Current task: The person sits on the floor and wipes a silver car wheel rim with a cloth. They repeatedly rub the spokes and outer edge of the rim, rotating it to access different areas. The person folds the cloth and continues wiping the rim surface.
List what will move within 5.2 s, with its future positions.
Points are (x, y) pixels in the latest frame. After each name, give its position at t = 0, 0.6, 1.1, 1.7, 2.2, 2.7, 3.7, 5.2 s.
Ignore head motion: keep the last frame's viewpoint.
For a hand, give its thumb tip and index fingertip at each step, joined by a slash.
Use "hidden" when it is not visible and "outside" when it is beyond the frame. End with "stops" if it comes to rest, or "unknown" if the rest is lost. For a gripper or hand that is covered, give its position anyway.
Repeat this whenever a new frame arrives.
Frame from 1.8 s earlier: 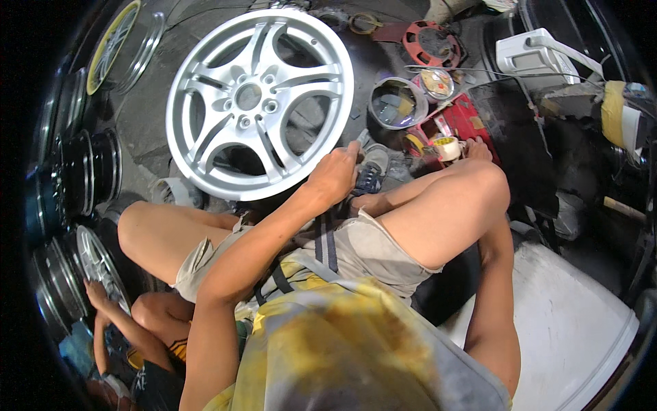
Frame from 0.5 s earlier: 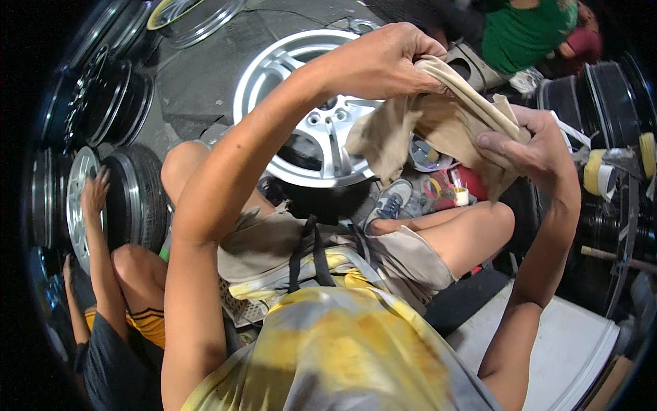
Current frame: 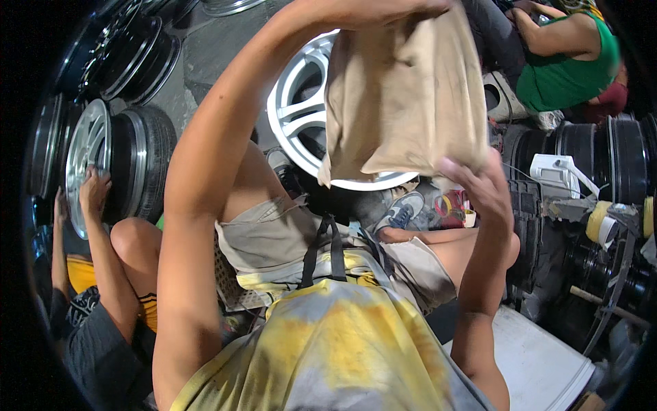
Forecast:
beige wiping cloth: (406, 98) (400, 133) (390, 134) (406, 120) (405, 90) (362, 62) (398, 102) (354, 138)
left hand: (450, 5)/(429, 26) (313, 17)/(306, 21) (296, 23)/(289, 29) (297, 34)/(290, 42) (311, 41)/(298, 52) (301, 47)/(293, 46) (297, 46)/(289, 48) (289, 46)/(279, 54)
right hand: (443, 172)/(442, 144) (403, 100)/(397, 103) (382, 148)/(378, 136) (389, 116)/(398, 103) (390, 92)/(400, 84) (335, 72)/(343, 69) (408, 111)/(401, 102) (339, 193)/(332, 177)

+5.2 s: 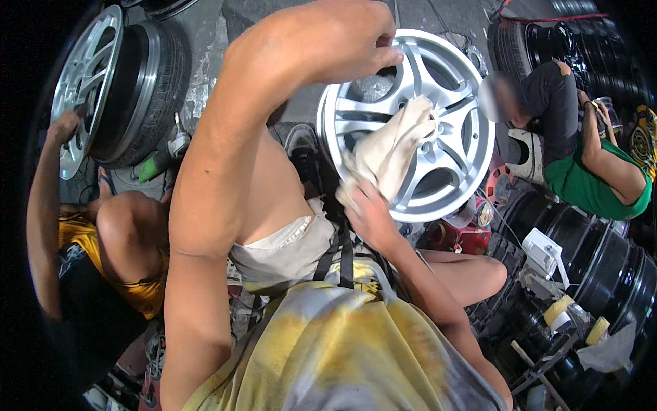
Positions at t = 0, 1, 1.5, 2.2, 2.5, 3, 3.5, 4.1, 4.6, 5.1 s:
beige wiping cloth: (388, 152) (430, 101) (412, 195) (441, 187) (422, 197) (466, 185) (402, 195) (370, 175) (373, 190) (348, 145)
left hand: (401, 54)/(373, 49) (388, 48)/(371, 43) (447, 84)/(426, 71) (415, 82)/(399, 67) (413, 80)/(395, 63) (415, 96)/(397, 77) (420, 90)/(403, 70) (406, 70)/(380, 62) (399, 65)/(372, 56) (399, 60)/(374, 55)
right hand: (354, 203)/(352, 186) (461, 71)/(469, 65) (398, 214)/(389, 218) (433, 201)/(439, 190) (405, 206)/(410, 203) (466, 212)/(461, 196) (399, 211)/(401, 199) (353, 185)/(354, 168) (360, 199)/(360, 183) (334, 149)/(337, 142)

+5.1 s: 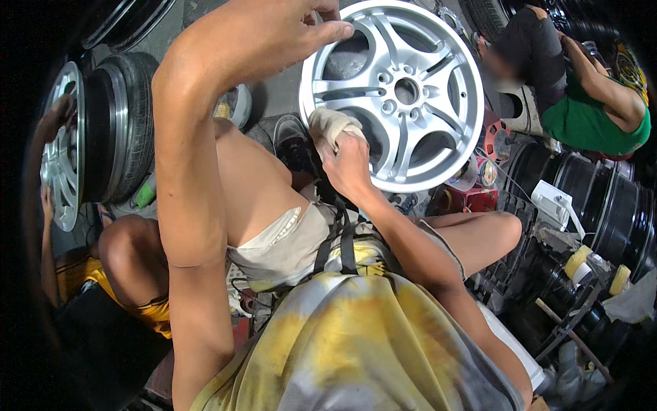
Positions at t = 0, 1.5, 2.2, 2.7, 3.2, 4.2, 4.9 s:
beige wiping cloth: (335, 126) (340, 107) (360, 22) (391, 9) (475, 102) (441, 90) (456, 122)
left hand: (357, 25)/(334, 27) (360, 20)/(345, 13) (354, 28)/(339, 21) (353, 25)/(339, 23) (374, 28)/(350, 33) (373, 135)/(365, 102) (350, 112)/(347, 82)
right hand: (321, 133)/(323, 125) (349, 104)/(343, 103) (363, 45)/(359, 38) (402, 30)/(403, 30) (473, 129)/(471, 123) (450, 94)/(448, 83) (449, 142)/(452, 132)

